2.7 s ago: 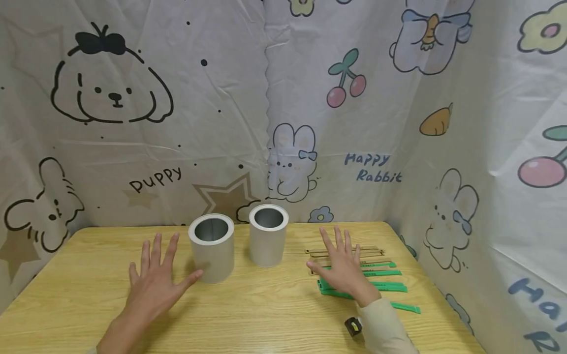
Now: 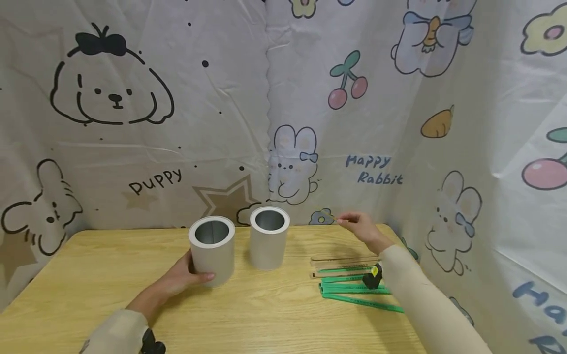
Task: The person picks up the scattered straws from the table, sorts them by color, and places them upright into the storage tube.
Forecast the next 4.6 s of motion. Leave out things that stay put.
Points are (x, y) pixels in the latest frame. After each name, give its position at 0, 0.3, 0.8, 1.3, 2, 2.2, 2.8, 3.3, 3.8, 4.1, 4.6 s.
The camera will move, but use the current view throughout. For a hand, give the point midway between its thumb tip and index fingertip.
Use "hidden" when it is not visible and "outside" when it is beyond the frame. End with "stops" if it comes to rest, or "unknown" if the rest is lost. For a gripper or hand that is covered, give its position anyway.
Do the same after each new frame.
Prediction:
brown paper-wrapped straw: (338, 220) (312, 177) (223, 181) (205, 218) stops
brown paper-wrapped straw: (346, 259) (346, 259) (346, 259) (346, 259) (346, 259) (346, 259) (346, 256) (340, 231) (276, 178) (231, 175) (209, 215)
right hand: (334, 219) (310, 180) (226, 184) (226, 200) (326, 232) (336, 239) (344, 254) (336, 230) (275, 179) (235, 176) (210, 210)

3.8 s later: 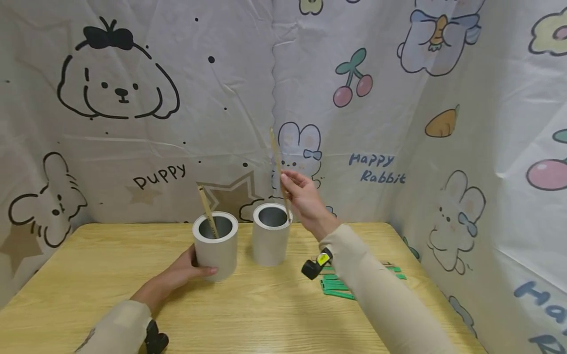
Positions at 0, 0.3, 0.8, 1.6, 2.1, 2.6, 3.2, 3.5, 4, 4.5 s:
brown paper-wrapped straw: (281, 175) (236, 171) (212, 211) stops
brown paper-wrapped straw: (348, 257) (348, 257) (348, 257) (348, 257) (348, 257) (348, 257) (346, 257) (346, 230) (317, 157) (234, 176)
right hand: (279, 176) (240, 172) (214, 206) (303, 220) (341, 247) (347, 256) (348, 255) (343, 230) (308, 170) (235, 183)

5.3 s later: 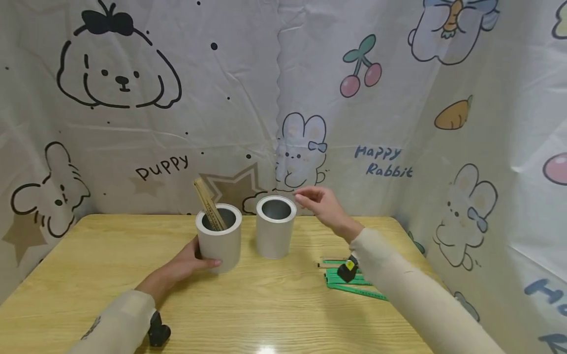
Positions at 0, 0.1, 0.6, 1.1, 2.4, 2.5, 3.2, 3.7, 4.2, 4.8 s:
brown paper-wrapped straw: (337, 260) (337, 260) (337, 260) (359, 259) (294, 162) (273, 158) (195, 186) (209, 204) stops
right hand: (294, 197) (309, 206) (358, 243) (364, 257) (296, 178) (276, 173) (218, 196) (247, 204) (309, 220) (353, 255)

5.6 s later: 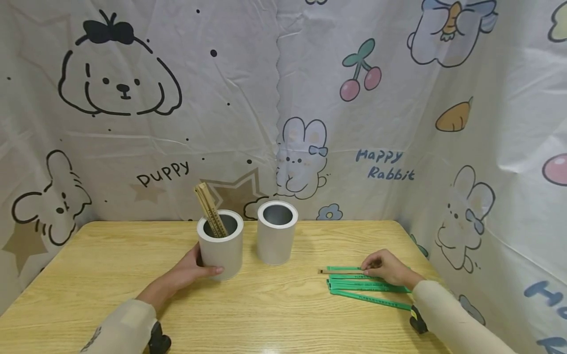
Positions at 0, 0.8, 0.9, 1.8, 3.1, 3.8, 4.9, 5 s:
brown paper-wrapped straw: (358, 271) (328, 210) (316, 195) (223, 188) (211, 208) stops
left hand: (219, 249) (219, 249) (219, 248) (219, 249) (219, 250) (215, 248) (203, 251) (203, 252)
right hand: (359, 269) (329, 215) (317, 202) (229, 199) (238, 226) (262, 243) (307, 251) (310, 251)

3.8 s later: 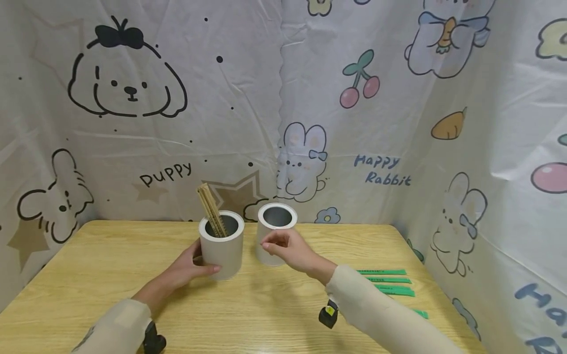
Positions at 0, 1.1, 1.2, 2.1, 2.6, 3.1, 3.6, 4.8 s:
left hand: (216, 248) (204, 251) (204, 252) (209, 260) (233, 269) (260, 267) (265, 258) (270, 239)
right hand: (263, 243) (306, 252) (309, 252) (343, 256) (350, 262) (355, 263) (357, 262) (355, 267)

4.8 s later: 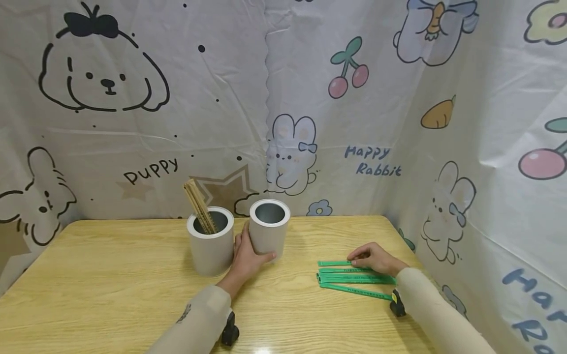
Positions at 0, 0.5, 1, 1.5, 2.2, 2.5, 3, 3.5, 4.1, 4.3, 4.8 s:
green paper-wrapped straw: (356, 263) (354, 249) (318, 161) (285, 202) stops
green paper-wrapped straw: (359, 270) (359, 270) (359, 270) (359, 270) (360, 270) (359, 269) (350, 200) (305, 172) (264, 198) stops
right hand: (347, 259) (345, 245) (317, 160) (300, 201) (357, 265) (357, 266) (346, 205) (301, 178) (320, 222) (336, 236) (354, 268)

